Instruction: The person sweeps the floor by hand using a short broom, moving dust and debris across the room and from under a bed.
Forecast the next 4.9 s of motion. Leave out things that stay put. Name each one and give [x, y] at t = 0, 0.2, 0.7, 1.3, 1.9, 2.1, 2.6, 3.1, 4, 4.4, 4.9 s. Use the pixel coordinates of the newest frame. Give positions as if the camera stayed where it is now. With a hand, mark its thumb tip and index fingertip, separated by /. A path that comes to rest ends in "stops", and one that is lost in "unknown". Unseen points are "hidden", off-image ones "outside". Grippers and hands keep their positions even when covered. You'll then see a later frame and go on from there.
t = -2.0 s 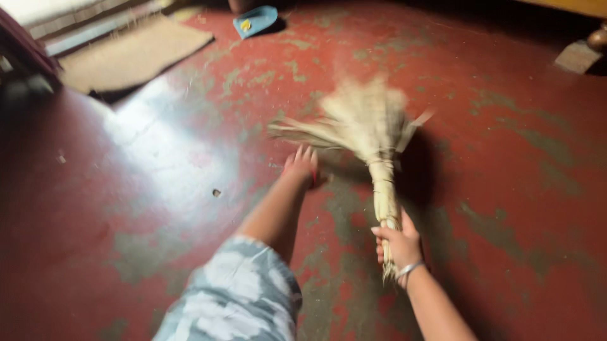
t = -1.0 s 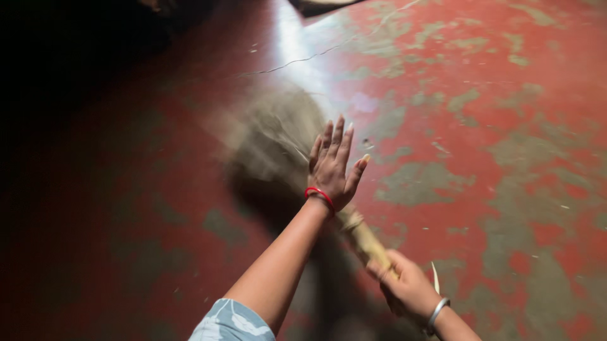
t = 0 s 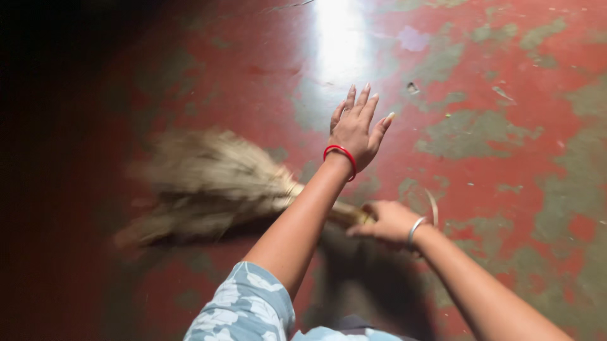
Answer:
short straw hand broom: [266, 192] [345, 120] [282, 90] [411, 54] [371, 116] [468, 93] [349, 165] [357, 97] [376, 53] [210, 192] [385, 50]
left hand: [388, 120]/[374, 95] [342, 134]/[326, 112] [321, 165]/[295, 140] [321, 174]/[296, 151] [305, 172]/[283, 150] [300, 177]/[276, 156] [299, 180]/[272, 168] [268, 163]/[236, 143] [254, 164]/[227, 151] [284, 139]/[262, 122] [290, 153]/[254, 138]
right hand: [344, 231]/[357, 212] [393, 179]/[405, 184] [329, 164]/[343, 169] [420, 105]/[421, 103] [427, 186]/[430, 164] [497, 153]/[505, 146] [403, 221]/[398, 184] [397, 180]/[400, 154] [386, 131]/[397, 108] [290, 234]/[285, 200] [384, 114]/[403, 92]

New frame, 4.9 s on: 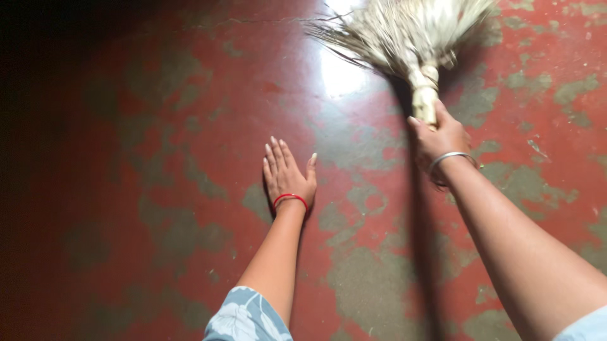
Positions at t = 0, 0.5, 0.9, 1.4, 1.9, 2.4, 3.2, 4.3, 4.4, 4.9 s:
short straw hand broom: [420, 59] [289, 72] [483, 40] [385, 117] [437, 95] [533, 113] [594, 126] outside outside outside
left hand: [316, 157]/[280, 140] [315, 161]/[285, 142] [314, 161]/[284, 143] [332, 168]/[316, 139] [388, 188]/[373, 152] [388, 184]/[376, 149] [389, 186]/[379, 153] outside/[599, 127] outside [581, 271]/[558, 233]
right hand: [414, 123]/[435, 101] [332, 120]/[337, 103] [479, 94]/[490, 83] [442, 189]/[449, 157] [478, 185]/[489, 149] [566, 193]/[584, 166] outside [571, 204]/outside [528, 214]/[560, 219] outside

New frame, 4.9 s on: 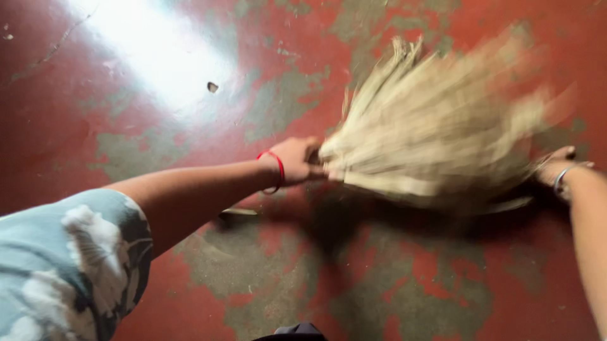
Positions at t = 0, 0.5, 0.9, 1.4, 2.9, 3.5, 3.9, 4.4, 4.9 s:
short straw hand broom: [356, 156] [341, 40] [434, 126] [409, 28] [409, 22] [438, 97] [494, 96] [458, 158] outside
left hand: [337, 166]/[322, 146] [353, 57]/[321, 53] [427, 143]/[400, 123] [420, 53]/[388, 51] [419, 50]/[381, 44] [423, 100]/[414, 101] [479, 110]/[450, 97] [426, 174]/[418, 174] outside/[550, 72]
right hand: [526, 147]/[575, 137] [504, 176]/[554, 176] [505, 182]/[533, 186] [488, 186]/[540, 183] [570, 130]/outside [583, 112]/[585, 129] outside [587, 242]/[600, 219] [544, 206]/[596, 181]

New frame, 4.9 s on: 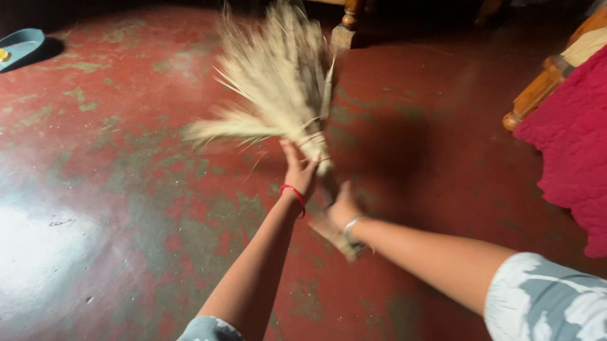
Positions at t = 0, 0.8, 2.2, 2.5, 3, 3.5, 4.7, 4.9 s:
short straw hand broom: [303, 128] [364, 150] [405, 124] [360, 141] [362, 121] [314, 148] [348, 129] [401, 144]
left hand: [315, 150]/[275, 136] [296, 274]/[269, 212] [309, 255]/[286, 195] [310, 254]/[287, 195] [318, 231]/[291, 181] [320, 227]/[295, 178] [291, 198]/[278, 179] [293, 193]/[277, 176]
right hand: [330, 207]/[343, 179] [375, 211]/[385, 196] [395, 180]/[412, 150] [363, 204]/[371, 173] [372, 189]/[382, 153] [347, 206]/[340, 166] [343, 174]/[359, 141] [377, 187]/[404, 163]

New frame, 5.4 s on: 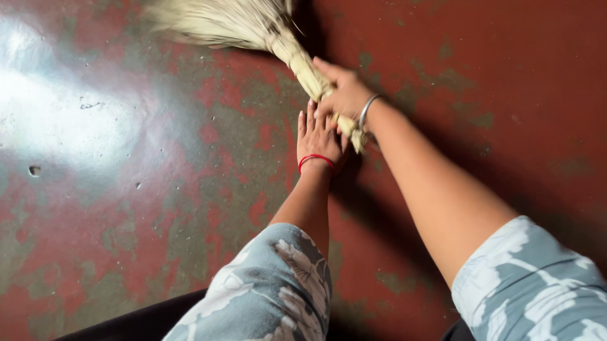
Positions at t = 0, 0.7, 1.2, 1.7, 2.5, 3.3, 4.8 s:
short straw hand broom: [275, 36] outside outside [333, 73] [446, 86] [592, 106] outside
left hand: [344, 133]/[328, 108] [336, 120]/[307, 94] [327, 118]/[305, 94] [330, 116]/[311, 103] [382, 165]/[394, 107] [459, 65]/outside [306, 98]/[301, 36]
right hand: [327, 114]/[320, 65] [409, 85]/[439, 36] [375, 83]/[386, 30] [349, 159]/[354, 118] [389, 166]/[398, 120] [512, 196]/[535, 168] [545, 87]/outside

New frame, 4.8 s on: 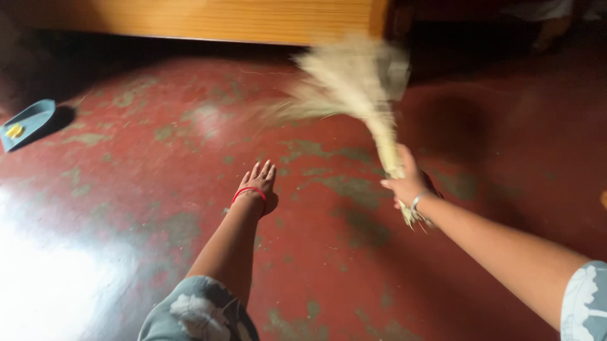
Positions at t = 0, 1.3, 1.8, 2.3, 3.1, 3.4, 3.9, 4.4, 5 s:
short straw hand broom: [376, 114] [514, 175] [404, 109] [445, 151] [411, 121] [567, 170] [421, 98] [388, 133] [341, 106]
left hand: [273, 194]/[273, 165] [337, 147]/[350, 123] [408, 154]/[410, 116] [317, 154]/[321, 122] [340, 176]/[357, 139] [374, 224]/[370, 172] [381, 203]/[373, 179] [335, 188]/[319, 168] [316, 157]/[296, 158]
right hand: [384, 184]/[397, 146] [472, 206]/[475, 209] [463, 157]/[441, 133] [418, 189]/[424, 179] [442, 198]/[454, 168] [514, 205]/[543, 184] [438, 155]/[440, 120] [376, 184]/[395, 153] [358, 166]/[362, 134]

